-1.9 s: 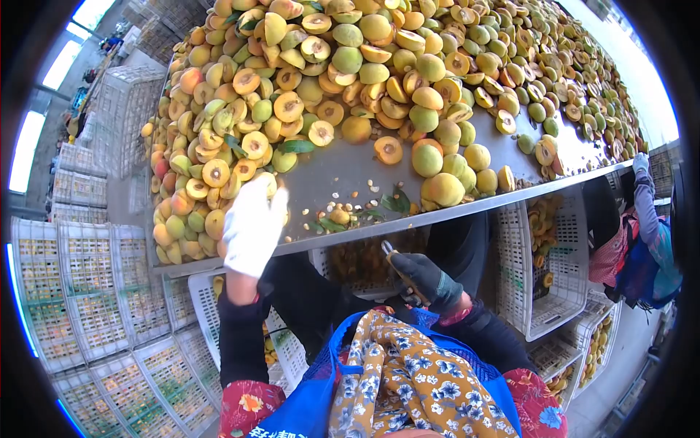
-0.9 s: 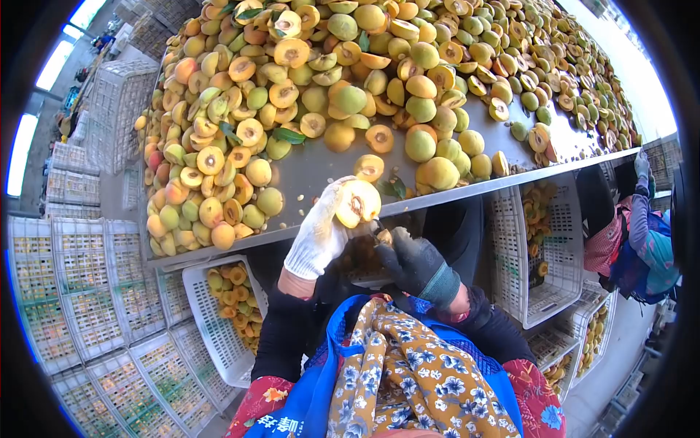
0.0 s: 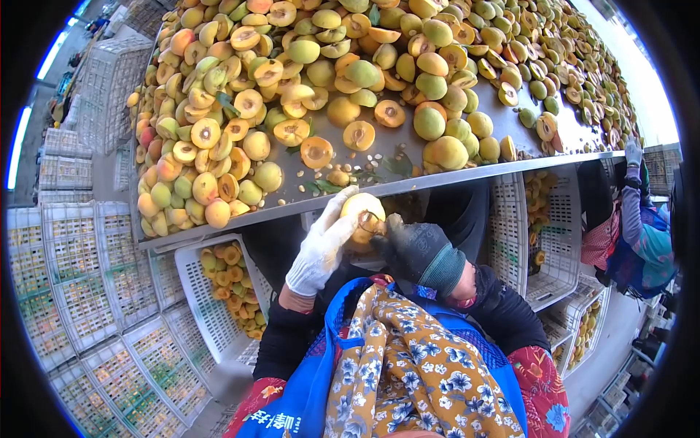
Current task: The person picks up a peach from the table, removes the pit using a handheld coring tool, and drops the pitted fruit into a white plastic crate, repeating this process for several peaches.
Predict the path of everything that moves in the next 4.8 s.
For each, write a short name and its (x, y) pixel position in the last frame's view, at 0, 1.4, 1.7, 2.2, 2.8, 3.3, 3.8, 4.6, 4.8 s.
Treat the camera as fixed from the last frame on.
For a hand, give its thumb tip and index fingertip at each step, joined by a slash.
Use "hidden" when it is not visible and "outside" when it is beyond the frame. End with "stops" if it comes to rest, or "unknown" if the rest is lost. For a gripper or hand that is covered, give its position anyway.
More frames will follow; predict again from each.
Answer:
metal loop coring tool: (381, 227) (384, 250) (385, 251) (404, 239) (388, 240) (388, 237) (387, 234) (350, 243) (336, 242)
yellow peach half: (363, 216) (376, 225) (384, 225) (365, 217) (289, 229) (269, 236) (240, 266) (283, 244) (311, 240)
left hand: (345, 214)/(360, 195) (363, 216)/(371, 208) (367, 213)/(385, 211) (343, 198)/(363, 198) (262, 221)/(287, 213) (253, 235)/(272, 227) (232, 267)/(239, 258) (266, 244)/(283, 235) (295, 237)/(308, 226)
right hand: (377, 245)/(389, 234) (383, 242)/(379, 265) (389, 234)/(386, 259) (414, 229)/(404, 261) (390, 231)/(387, 254) (388, 225)/(386, 247) (387, 224)/(384, 242) (356, 263)/(354, 249) (344, 261)/(349, 248)

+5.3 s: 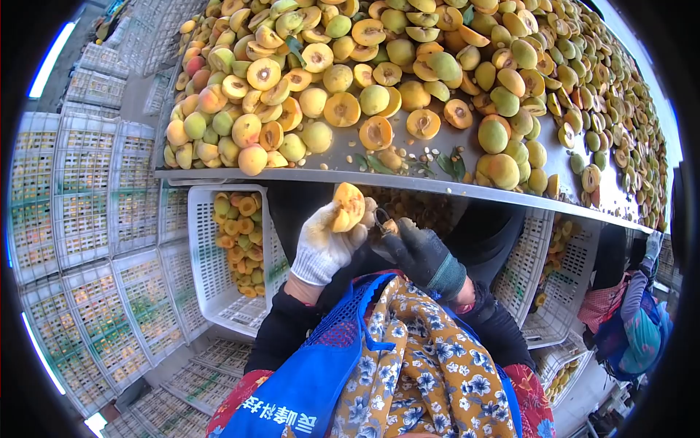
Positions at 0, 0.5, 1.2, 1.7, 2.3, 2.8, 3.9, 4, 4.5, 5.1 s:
metal loop coring tool: (388, 226) (405, 231) (419, 233) (433, 212) (422, 224) (424, 225) (415, 230) (420, 231) (420, 231) (429, 255)
yellow peach half: (348, 207) (327, 207) hidden hidden hidden hidden hidden hidden hidden hidden
orange peach half: (375, 132) (375, 132) (375, 132) (404, 176) (411, 208) (413, 210) (405, 211) (406, 210) (410, 213) (417, 230)
left hand: (334, 203)/(356, 195) (318, 206)/(325, 191) (367, 136)/(345, 125) (401, 161)/(411, 158) (406, 191)/(406, 186) (410, 192)/(408, 185) (404, 201)/(403, 192) (405, 201)/(404, 192) (415, 209)/(411, 199) (416, 219)/(425, 217)
right hand: (390, 265)/(386, 242) (402, 250)/(402, 238) (411, 260)/(412, 238) (423, 234)/(439, 220) (412, 248)/(428, 239) (417, 246)/(434, 234) (409, 246)/(417, 243) (411, 248)/(413, 249) (418, 236)/(411, 260) (435, 243)/(429, 266)

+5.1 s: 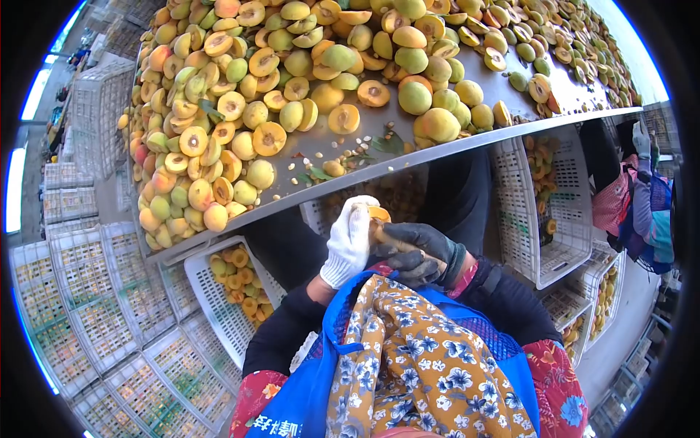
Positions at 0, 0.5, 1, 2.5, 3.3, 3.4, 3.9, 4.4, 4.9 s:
metal loop coring tool: (386, 238) (398, 229) (399, 220) (365, 221) (368, 226) (369, 228) (371, 243) (393, 223) (374, 216)
orange peach half: (376, 218) (363, 211) hidden hidden hidden hidden hidden hidden hidden
yellow peach half: (343, 119) (343, 119) (343, 119) (354, 206) (357, 210) (357, 212) (366, 219) hidden hidden
yellow peach half: (269, 138) (269, 138) (269, 138) (269, 138) (269, 138) (269, 138) (269, 138) (269, 138) (282, 145)
left hand: (363, 210)/(373, 204) (339, 196)/(364, 197) (282, 176)/(261, 172) (337, 197)/(342, 191) (343, 202)/(345, 193) (343, 205)/(345, 195) (337, 201)/(363, 198) (229, 237)/(212, 233) (285, 153)/(269, 135)
right hand: (390, 224)/(389, 249) (404, 212)/(401, 243) (401, 208)/(394, 228) (362, 244)/(371, 235) (370, 255)/(369, 245) (370, 257)/(371, 253) (377, 223)/(376, 253) (396, 210)/(392, 236) (373, 226)/(378, 234)

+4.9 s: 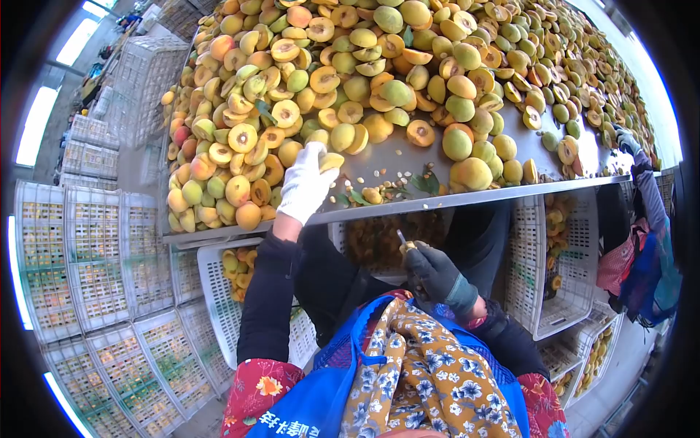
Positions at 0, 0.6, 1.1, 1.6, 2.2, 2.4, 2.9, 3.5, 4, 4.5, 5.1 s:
metal loop coring tool: (407, 246) (389, 244) (390, 245) (417, 244) (408, 257) (414, 243) (387, 239) (392, 250) (407, 254) (414, 268) (415, 245)
yellow peach half: (329, 163) (374, 235) (380, 227) (378, 230) hidden hidden hidden hidden hidden hidden hidden
yellow peach half: (310, 129) (310, 129) (310, 129) (310, 129) (310, 129) (339, 164) (373, 227) (389, 230) (447, 237) (355, 257) (328, 236)
left hand: (332, 171)/(321, 151) (356, 217)/(376, 214) (374, 225)/(372, 205) (372, 233)/(373, 213) (318, 164)/(296, 161) (342, 159)/(329, 151) (344, 205)/(368, 207) (369, 219)/(377, 223) (391, 222)/(400, 231) (396, 232)/(398, 234) (354, 212)/(381, 217)
right hand: (405, 255)/(407, 263) (389, 264)/(399, 250) (396, 244)/(387, 267) (428, 230)/(423, 259) (412, 249)/(412, 274) (411, 249)/(412, 261) (380, 257)/(396, 246) (390, 266)/(391, 265) (409, 254)/(404, 279) (419, 255)/(417, 282) (423, 233)/(417, 263)

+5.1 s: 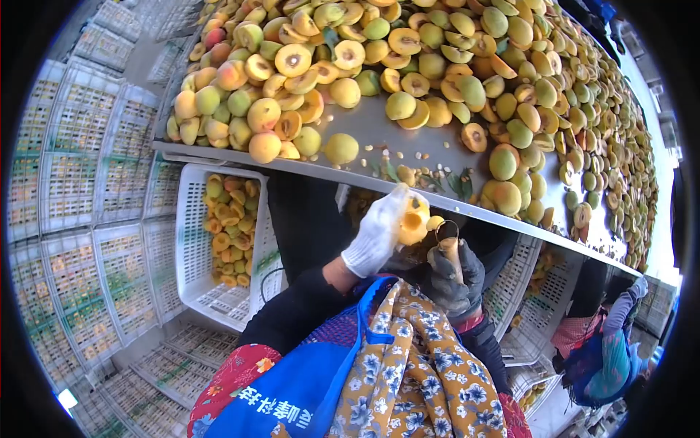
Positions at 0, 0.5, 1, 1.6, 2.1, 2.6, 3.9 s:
metal loop coring tool: (450, 247) (433, 253) (438, 252) (428, 227) (427, 232) (425, 237) (420, 238)
yellow-green peach half: (400, 105) (400, 105) (399, 103) (412, 212) (415, 216) (409, 217) (410, 219)
left hand: (401, 189)/(421, 205) (272, 196)/(254, 185) (399, 119)/(403, 93) (402, 176)/(424, 193) (412, 193)/(418, 193) (405, 187)/(423, 193) (408, 203)/(420, 200)
right hand: (460, 239)/(448, 267) (438, 246)/(428, 266) (439, 255)/(428, 268) (414, 246)/(432, 240) (418, 255)/(417, 243) (417, 255)/(434, 233) (413, 248)/(411, 246)

